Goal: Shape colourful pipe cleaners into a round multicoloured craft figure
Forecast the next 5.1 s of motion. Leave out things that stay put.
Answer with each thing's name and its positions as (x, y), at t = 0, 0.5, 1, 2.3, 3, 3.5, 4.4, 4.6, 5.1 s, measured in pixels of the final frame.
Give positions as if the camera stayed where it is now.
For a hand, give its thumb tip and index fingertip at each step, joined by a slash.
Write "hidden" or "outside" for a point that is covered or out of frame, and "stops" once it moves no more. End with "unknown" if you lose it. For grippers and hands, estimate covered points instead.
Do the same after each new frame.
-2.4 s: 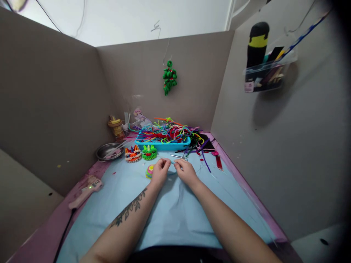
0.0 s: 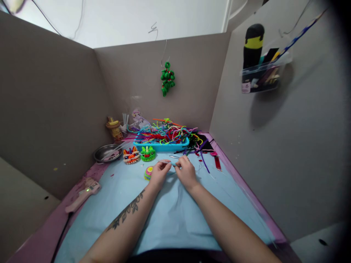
light blue pipe cleaner: (173, 165) (171, 166) (174, 162) (172, 156) (171, 164) stops
left hand: (171, 164)/(170, 163) (170, 164)/(169, 162) (173, 165)/(173, 161) (165, 158)/(166, 159) (168, 165)/(170, 168) stops

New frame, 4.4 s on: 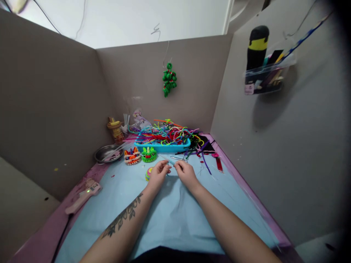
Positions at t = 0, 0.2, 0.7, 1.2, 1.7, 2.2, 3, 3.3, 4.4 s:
thin metal rod: (166, 159) (168, 160) (170, 161) (171, 162) (173, 163) (174, 165) hidden hidden hidden
right hand: (176, 164)/(175, 168) (177, 164)/(176, 167) (177, 167)/(176, 167) (173, 168)/(171, 168) (178, 164)/(177, 167) (178, 165)/(179, 166) (173, 171)/(172, 165) (174, 167)/(171, 169) (178, 167)/(179, 168)

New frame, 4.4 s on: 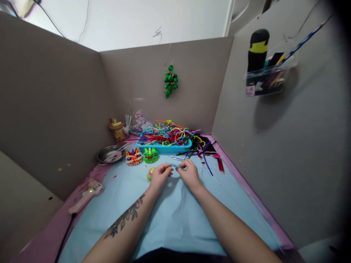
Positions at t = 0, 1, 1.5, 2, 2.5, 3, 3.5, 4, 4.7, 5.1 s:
light blue pipe cleaner: (174, 167) (171, 168) (174, 165) (174, 167) (173, 167) (173, 165) (174, 165) (173, 166) (166, 163) (163, 165)
left hand: (173, 168)/(173, 167) (169, 166)/(170, 165) (171, 167)/(170, 165) (171, 166)/(172, 167) (169, 166)/(170, 166) (171, 166)/(171, 163) (172, 168)/(171, 166) (171, 166)/(171, 170) (160, 161)/(161, 159) (169, 167)/(168, 163)
right hand: (179, 168)/(180, 168) (174, 169)/(170, 170) (178, 166)/(176, 166) (179, 168)/(177, 167) (174, 171)/(172, 166) (177, 166)/(175, 168) stops

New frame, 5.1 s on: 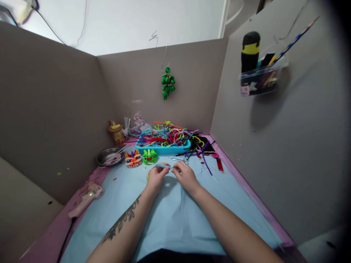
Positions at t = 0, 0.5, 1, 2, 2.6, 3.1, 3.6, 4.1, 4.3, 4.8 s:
light blue pipe cleaner: (162, 166) (152, 161) (166, 161) (172, 169) stops
thin metal rod: (171, 169) (168, 166) (175, 160) (196, 171) stops
left hand: (168, 168)/(167, 164) (158, 162)/(157, 160) (167, 167)/(167, 162) (172, 172)/(173, 171) (171, 170)/(171, 169) (169, 168)/(169, 167) (171, 170)/(170, 167) (171, 170)/(171, 171) (170, 169)/(169, 168) (169, 170)/(170, 168)
right hand: (174, 170)/(173, 170) (176, 169)/(175, 170) (182, 162)/(179, 160) (173, 169)/(174, 168) (173, 170)/(174, 170) (173, 169)/(174, 167) (172, 169)/(173, 167) (173, 170)/(172, 171) (172, 170)/(171, 166) (174, 166)/(174, 166)

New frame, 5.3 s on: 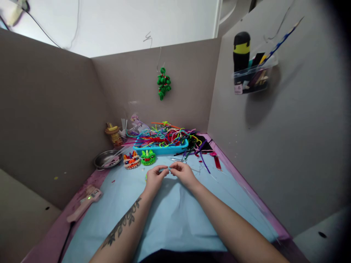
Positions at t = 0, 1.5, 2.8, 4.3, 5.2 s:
light blue pipe cleaner: (169, 169) (166, 170) (170, 165) (172, 170) (159, 165)
left hand: (168, 170)/(167, 168) (168, 170)/(169, 171) (166, 169)/(164, 163) (168, 170)/(168, 168) (154, 161)/(156, 161)
right hand: (170, 170)/(170, 168) (171, 171)/(169, 171) (176, 165)/(174, 165) (171, 171)/(169, 167) (172, 169)/(172, 164)

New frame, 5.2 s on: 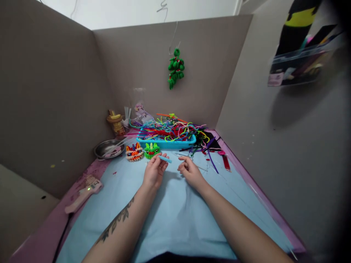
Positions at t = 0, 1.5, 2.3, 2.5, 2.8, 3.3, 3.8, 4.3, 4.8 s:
light blue pipe cleaner: (165, 159) (146, 161) (145, 161) (144, 160) (143, 159) (143, 161) (144, 163) stops
round red and blue pipe cleaner figure: hidden hidden (164, 125) (161, 126) (160, 129) (159, 137) (159, 137) (158, 132) (158, 123)
tangle of colourful pipe cleaners: (171, 131) (170, 126) (164, 123) (165, 124) (165, 123) (165, 123) (166, 125) stops
left hand: (160, 155)/(161, 155) (145, 158)/(145, 155) (145, 157)/(144, 154) (143, 156)/(142, 154) (142, 153)/(143, 151) (142, 156)/(142, 154) (143, 157)/(143, 155) stops
right hand: (179, 165)/(179, 160) (163, 140)/(161, 139) (165, 118)/(166, 115) (163, 118)/(164, 116) (162, 126)/(160, 125) (166, 125)/(161, 124) (161, 129)/(157, 130) (160, 133)/(159, 131) (157, 123)/(156, 126)

